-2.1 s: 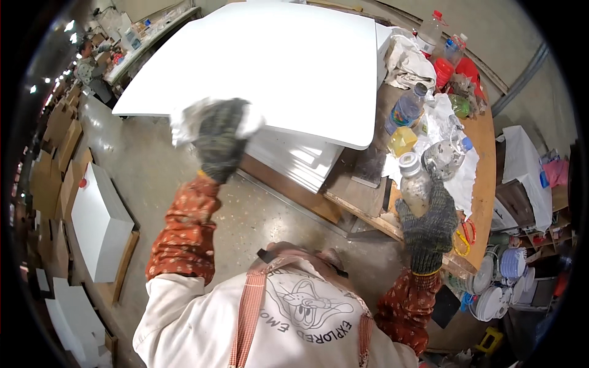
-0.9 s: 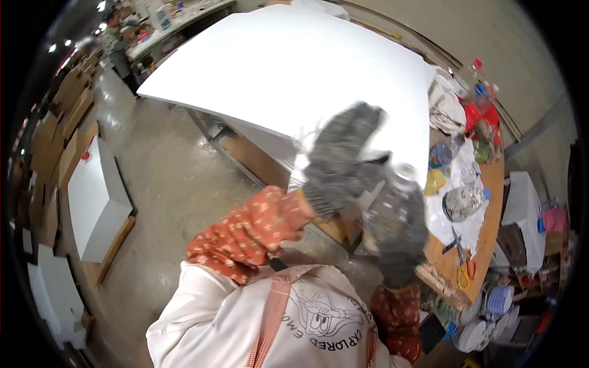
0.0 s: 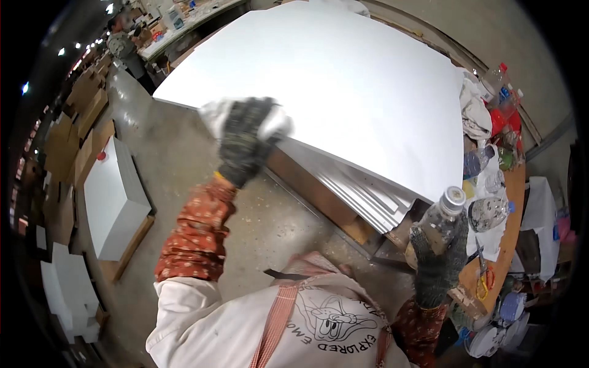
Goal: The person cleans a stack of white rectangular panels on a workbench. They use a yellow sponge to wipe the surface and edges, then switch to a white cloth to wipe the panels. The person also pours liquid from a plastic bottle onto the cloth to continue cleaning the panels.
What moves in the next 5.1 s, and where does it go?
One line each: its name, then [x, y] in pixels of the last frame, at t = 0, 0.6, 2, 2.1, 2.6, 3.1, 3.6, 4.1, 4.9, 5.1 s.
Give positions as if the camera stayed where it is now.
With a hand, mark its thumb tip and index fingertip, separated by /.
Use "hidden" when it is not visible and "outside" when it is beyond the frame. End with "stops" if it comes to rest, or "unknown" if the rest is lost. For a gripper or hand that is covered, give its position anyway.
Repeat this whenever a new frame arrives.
white wiping cloth: [235, 118] [198, 112] [257, 193] [262, 194] [167, 132] [160, 98] [187, 97] [174, 83] [311, 88] [266, 51]
clear plastic bottle with white cap: [436, 226] [413, 222] [293, 204] [294, 206] [235, 153] [275, 105] [307, 74] [339, 101] [448, 246] [470, 294]
left hand: [283, 133]/[282, 107] [238, 118]/[231, 97] [254, 190]/[270, 183] [257, 194]/[263, 181] [174, 133]/[168, 125] [183, 104]/[175, 91] [178, 88]/[175, 82] [181, 80]/[182, 75] [314, 156]/[344, 128] [296, 65]/[298, 51]
right hand: [425, 230]/[450, 210] [390, 231]/[421, 203] [297, 217]/[305, 194] [299, 212]/[302, 195] [229, 174]/[231, 139] [254, 109]/[289, 84] [292, 79]/[329, 54] [339, 93]/[364, 81] [436, 244]/[471, 254] [461, 281]/[488, 293]

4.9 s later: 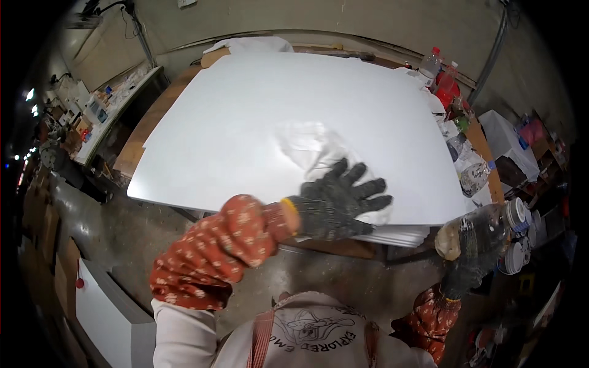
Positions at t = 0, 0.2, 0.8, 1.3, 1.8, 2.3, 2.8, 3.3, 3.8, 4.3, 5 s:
white wiping cloth: [322, 158] [242, 127] [294, 119] [434, 168] [436, 144] [390, 111] [392, 111] [430, 150] [430, 126] [448, 151] [399, 106]
clear plastic bottle with white cap: [480, 230] [505, 243] [509, 225] [504, 245] [500, 246] [463, 189] [454, 153] [459, 183] [488, 196] [483, 201] [455, 177]
left hand: [357, 223]/[373, 187] [283, 134]/[274, 116] [329, 124]/[311, 103] [438, 207]/[450, 188] [439, 186]/[446, 164] [411, 128]/[407, 117] [408, 128]/[405, 118] [429, 197]/[440, 179] [432, 167]/[438, 151] [438, 195]/[448, 179] [418, 117]/[407, 108]
right hand: [474, 234]/[496, 225] [494, 242]/[513, 236] [495, 230]/[516, 223] [486, 256]/[509, 248] [484, 253]/[507, 238] [470, 198]/[480, 188] [459, 177]/[457, 141] [459, 201]/[466, 178] [478, 204]/[497, 185] [472, 206]/[490, 188] [465, 187]/[466, 170]

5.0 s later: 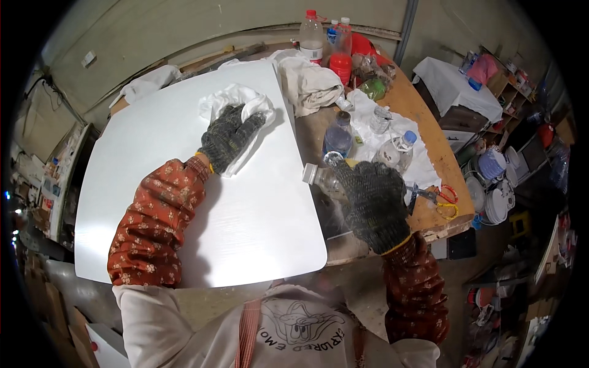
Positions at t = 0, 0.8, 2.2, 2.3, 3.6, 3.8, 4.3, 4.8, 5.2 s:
white wiping cloth: [237, 115] [271, 138] [219, 168] [238, 202] [244, 157] [244, 157] [244, 157] [218, 137] [219, 136]
clear plastic bottle with white cap: [329, 181] [362, 190] [253, 118] [202, 120] [146, 149] stops
small thin scraper blade: hidden hidden hidden hidden [369, 229] [339, 231] [338, 214] [337, 199] [317, 192]
left hand: [258, 121]/[251, 112] [291, 191]/[299, 163] [234, 175]/[226, 120] [202, 163]/[209, 134] [264, 218]/[271, 164] [317, 240]/[329, 213] [336, 253]/[339, 238] [239, 156]/[235, 130] [243, 154]/[238, 129]
right hand: [346, 193]/[343, 169] [356, 207]/[378, 170] [241, 157]/[247, 100] [206, 157]/[197, 104] [371, 242]/[368, 228] [344, 250]/[343, 229] [365, 223]/[350, 208] [343, 204]/[336, 188] [329, 195]/[324, 176]

